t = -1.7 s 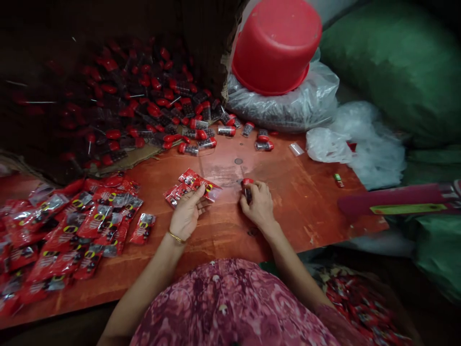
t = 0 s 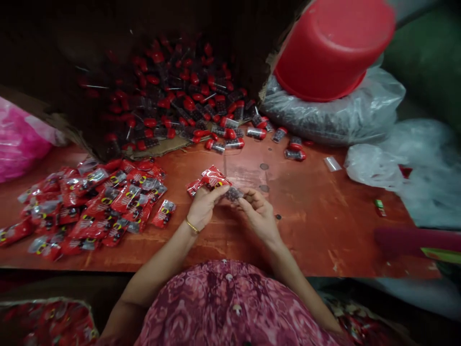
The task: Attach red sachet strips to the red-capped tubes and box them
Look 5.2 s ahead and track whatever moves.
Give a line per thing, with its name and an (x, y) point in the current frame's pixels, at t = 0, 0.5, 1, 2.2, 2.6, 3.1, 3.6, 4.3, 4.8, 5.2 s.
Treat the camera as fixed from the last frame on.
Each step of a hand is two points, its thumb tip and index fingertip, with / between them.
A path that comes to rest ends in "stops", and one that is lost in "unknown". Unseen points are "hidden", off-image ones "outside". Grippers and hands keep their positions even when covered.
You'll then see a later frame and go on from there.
red printed sachet: hidden hidden hidden (228, 175) (230, 178) (235, 177) (227, 186) (223, 183) (229, 188) (220, 193)
red-capped clear tube: (215, 146) (215, 146) (221, 155) (254, 181) (254, 181) (254, 181) (254, 181) (277, 186) (242, 198) (228, 200)
red-capped clear tube: (234, 144) (234, 144) (240, 142) (246, 151) stops
left hand: (234, 188)/(229, 187) (125, 174)/(138, 174) (220, 176)/(219, 172) (233, 182)/(230, 192) (225, 183)/(220, 191) (231, 187)/(230, 178) (229, 181)/(225, 184) (223, 176)/(224, 181) (229, 183)/(228, 184) (232, 185)/(230, 184)
right hand: (238, 198)/(239, 191) (221, 177)/(220, 182) (221, 158)/(224, 152) (240, 178)/(239, 192) (241, 177)/(239, 190) (245, 177)/(239, 187) (243, 183)/(235, 191) (278, 194)/(274, 186) (244, 203)/(239, 206) (233, 197)/(228, 204)

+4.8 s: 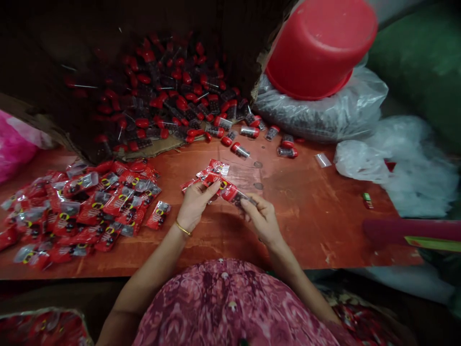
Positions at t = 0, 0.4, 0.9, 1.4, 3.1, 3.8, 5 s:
red printed sachet: (224, 187) (215, 192) (209, 179) (211, 194) (221, 178) (195, 182) hidden
red-capped clear tube: (237, 197) (223, 199) (219, 194) (221, 200) (229, 191) (205, 188) hidden
red-capped clear tube: (240, 150) (240, 150) (240, 150) (240, 150) (240, 150) (240, 150) (222, 169)
left hand: (224, 183)/(222, 184) (226, 185)/(224, 183) (218, 183)/(229, 194) (222, 187)/(225, 185) unknown
right hand: (239, 202)/(234, 204) (227, 197)/(223, 203) (225, 196)/(221, 201) (221, 203)/(219, 201) (233, 199)/(227, 199) (205, 196)/(212, 197) (225, 172)/(223, 172)

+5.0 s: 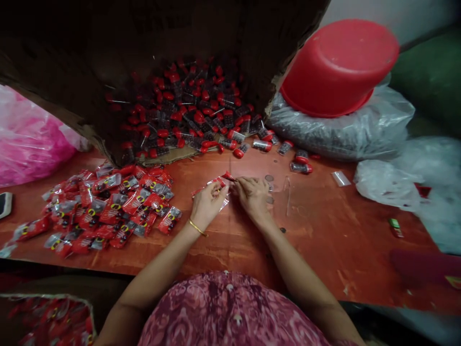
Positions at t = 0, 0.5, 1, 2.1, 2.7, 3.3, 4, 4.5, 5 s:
red printed sachet: (220, 188) (234, 189) (229, 196) (230, 197) (227, 201) (222, 203) (211, 195) (208, 195) (171, 207)
red-capped clear tube: (233, 180) (262, 185) (262, 185) (246, 216) (243, 220) (241, 220) (222, 212) (212, 214) (166, 219)
left hand: (227, 189)/(226, 186) (234, 192)/(232, 195) (231, 192)/(229, 196) (231, 195)/(228, 199) (230, 195)/(229, 199) (228, 199)/(228, 201) (221, 199)/(220, 200) (224, 202)/(223, 200) (180, 209)/(187, 209)
right hand: (235, 183)/(233, 182) (233, 192)/(231, 197) (241, 191)/(236, 204) (243, 220)/(242, 216) (240, 222)/(239, 219) (237, 221)/(237, 218) (224, 208)/(227, 205) unknown

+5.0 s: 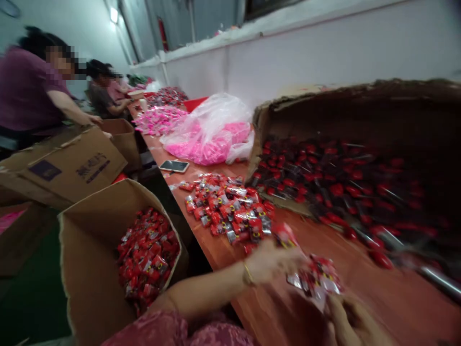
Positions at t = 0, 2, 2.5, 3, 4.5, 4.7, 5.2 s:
red printed sachet: hidden hidden hidden hidden (356, 272) (350, 285) (363, 299)
left hand: (296, 246)/(299, 252) (388, 324)/(396, 317) unknown

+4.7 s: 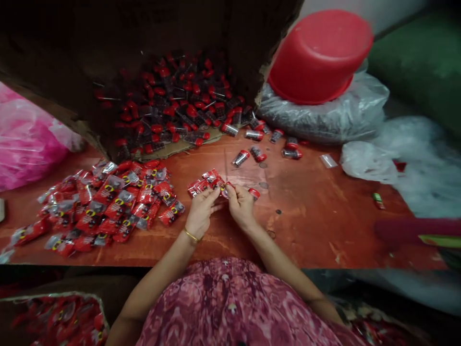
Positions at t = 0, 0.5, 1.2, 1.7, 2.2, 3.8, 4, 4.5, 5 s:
red printed sachet: (222, 187) (230, 189) (226, 190) (223, 190) (230, 199) (225, 177) (225, 178) (220, 178) (228, 175)
red-capped clear tube: (252, 194) (252, 194) (251, 197) (254, 205) (241, 210) (231, 195) (230, 193) (231, 196) (232, 193)
left hand: (224, 187)/(223, 192) (232, 191)/(231, 195) (229, 188)/(226, 193) (225, 182)/(222, 190) (229, 188)/(225, 197) (212, 180)/(226, 186) (223, 180)/(229, 194) (231, 184)/(232, 188) (236, 186)/(239, 191)
right hand: (227, 186)/(227, 198) (235, 193)/(235, 204) (246, 203)/(256, 199) (259, 209)/(256, 216) (247, 214)/(248, 223) (235, 200)/(229, 204) (235, 201)/(231, 207) (230, 204)/(227, 201) (236, 198)/(229, 202)

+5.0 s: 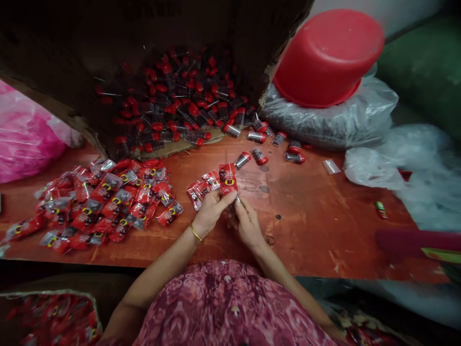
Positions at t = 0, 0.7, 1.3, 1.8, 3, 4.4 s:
red printed sachet: (228, 179) (226, 183) (206, 177) (215, 174) (218, 181) (228, 202)
red-capped clear tube: (231, 197) (234, 202) (240, 202) (240, 203) (235, 206) (253, 194)
left hand: (235, 190)/(238, 195) (224, 178)/(226, 191) (207, 172)/(208, 180) (212, 170)/(215, 175) (213, 177)/(217, 181) (231, 208)/(229, 195)
right hand: (235, 203)/(228, 206) (238, 199)/(235, 209) (242, 202)/(238, 209) (246, 201)/(238, 209) (239, 213)/(235, 200) (241, 198)/(240, 202)

